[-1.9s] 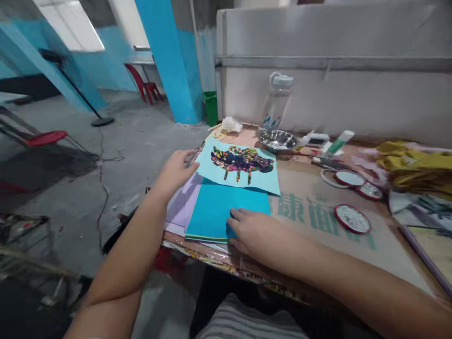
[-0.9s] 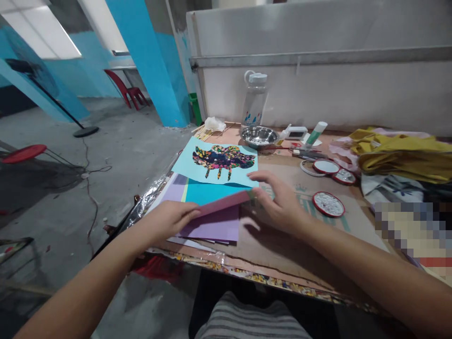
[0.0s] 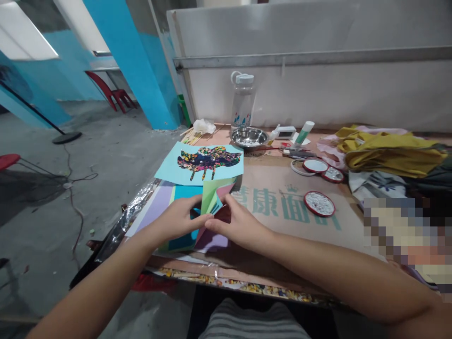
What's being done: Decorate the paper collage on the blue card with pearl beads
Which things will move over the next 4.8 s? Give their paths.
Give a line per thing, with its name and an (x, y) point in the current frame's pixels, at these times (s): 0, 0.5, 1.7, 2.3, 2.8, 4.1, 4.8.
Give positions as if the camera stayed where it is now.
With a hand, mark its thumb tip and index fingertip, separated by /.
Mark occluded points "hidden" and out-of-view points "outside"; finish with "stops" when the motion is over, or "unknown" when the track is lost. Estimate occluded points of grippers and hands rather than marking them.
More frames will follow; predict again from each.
large pink paper sheet: hidden hidden hidden (224, 210) hidden (278, 196) (278, 196)
left hand: (213, 215)/(213, 207) (212, 213)/(216, 208) (212, 213)/(212, 215) (204, 222)/(216, 201) (207, 212)/(207, 206) (209, 221)/(214, 198) (223, 242)/(224, 220)
right hand: (204, 223)/(215, 211) (212, 208)/(216, 211) (211, 207)/(216, 211) (241, 199)/(243, 211) unknown

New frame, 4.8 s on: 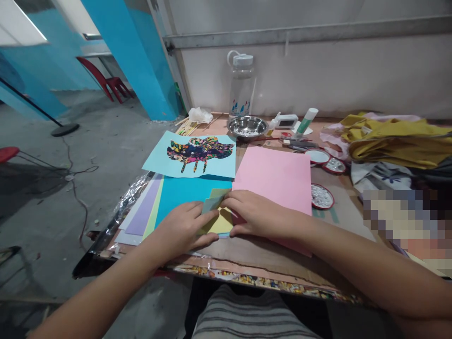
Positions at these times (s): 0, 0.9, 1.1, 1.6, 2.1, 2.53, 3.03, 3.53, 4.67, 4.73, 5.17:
light blue card with floral collage: (196, 153) (196, 153) (196, 153) (196, 153) (196, 153) (196, 153) (196, 153) (196, 153) (264, 189) (272, 200) (305, 197)
large pink paper sheet: (275, 186) (275, 186) (275, 186) (275, 186) (272, 189) (234, 207) stops
large lavender paper sheet: hidden hidden hidden hidden hidden (202, 219) (209, 211) (308, 200) (292, 255) stops
left hand: (216, 235)/(218, 213) (201, 212)/(211, 208) (206, 219)/(212, 210) (213, 241)/(214, 212) (203, 215)/(206, 215) (199, 207)/(193, 220) (187, 217)/(208, 196) (189, 233)/(195, 226) (228, 137)/(225, 134) (230, 145)/(227, 138) (175, 178)/(164, 168)

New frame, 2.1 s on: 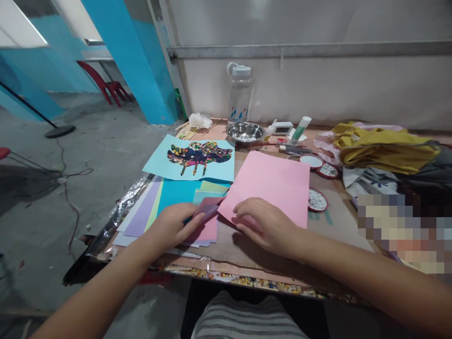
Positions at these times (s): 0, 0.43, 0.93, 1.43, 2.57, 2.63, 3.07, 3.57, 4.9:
light blue card with floral collage: (195, 157) (195, 157) (195, 157) (195, 157) (261, 191) (269, 201) (300, 199) (296, 189) (296, 189)
large pink paper sheet: (270, 191) (234, 207) stops
large lavender paper sheet: hidden (201, 220) (209, 212) (303, 202) (289, 256) stops
small pink and lavender paper pieces: hidden hidden hidden (212, 245) (212, 245) (212, 245) (212, 245) (212, 245) (194, 185)
left hand: (203, 216)/(205, 217) (199, 209)/(193, 222) (187, 219)/(208, 198) (190, 233)/(195, 228) (229, 141)/(225, 139) (230, 148)/(226, 143) (175, 180)/(164, 171) (167, 174)/(163, 164) unknown
right hand: (238, 225)/(234, 220) (213, 212)/(207, 203) (225, 216)/(220, 222) (359, 255)/(341, 239) (287, 160)/(281, 138) (286, 169)/(278, 145) (280, 172)/(275, 146) (215, 187)/(214, 167) (217, 165)/(217, 166)

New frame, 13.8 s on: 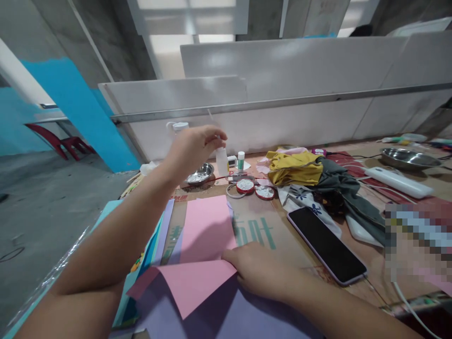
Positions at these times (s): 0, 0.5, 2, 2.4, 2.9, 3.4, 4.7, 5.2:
large pink paper sheet: (192, 284) (196, 283) (210, 183) (225, 263) (221, 262) (262, 138) hidden (236, 189)
large lavender paper sheet: (226, 315) (243, 309) (234, 257) (246, 225) (247, 220) (245, 204) hidden (274, 183)
small white glue bottle: (222, 159) hidden (211, 168) stops
cardboard mat with green lettering: (256, 232) (256, 232) (256, 232) (256, 232) (256, 232) (256, 232) (256, 232) (243, 253)
left hand: (222, 143)/(224, 141) (218, 160)/(216, 156) (149, 205)/(152, 193) (147, 214)/(147, 201) (146, 215)/(146, 199) (187, 237)/(187, 204) (204, 207)/(207, 199) unknown
right hand: (236, 270)/(229, 272) (237, 271)/(230, 270) (239, 217)/(237, 218) (253, 195)/(250, 200) (252, 196)/(249, 200) (263, 190)/(261, 190) unknown

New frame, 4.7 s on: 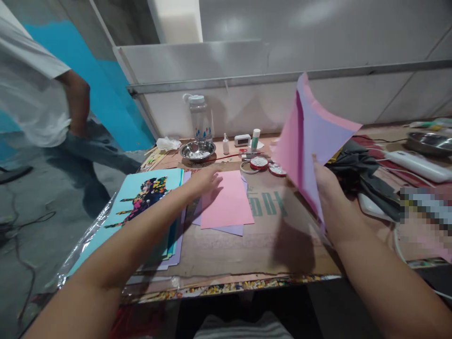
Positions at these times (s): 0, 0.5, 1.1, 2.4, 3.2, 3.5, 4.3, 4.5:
large pink paper sheet: hidden (249, 166) (272, 120) hidden (243, 147) (249, 166) (256, 167) (256, 167)
large lavender paper sheet: hidden (291, 160) (261, 182) (248, 185) (244, 200) (239, 217) stops
cardboard mat with green lettering: (254, 226) (249, 233) (236, 254) stops

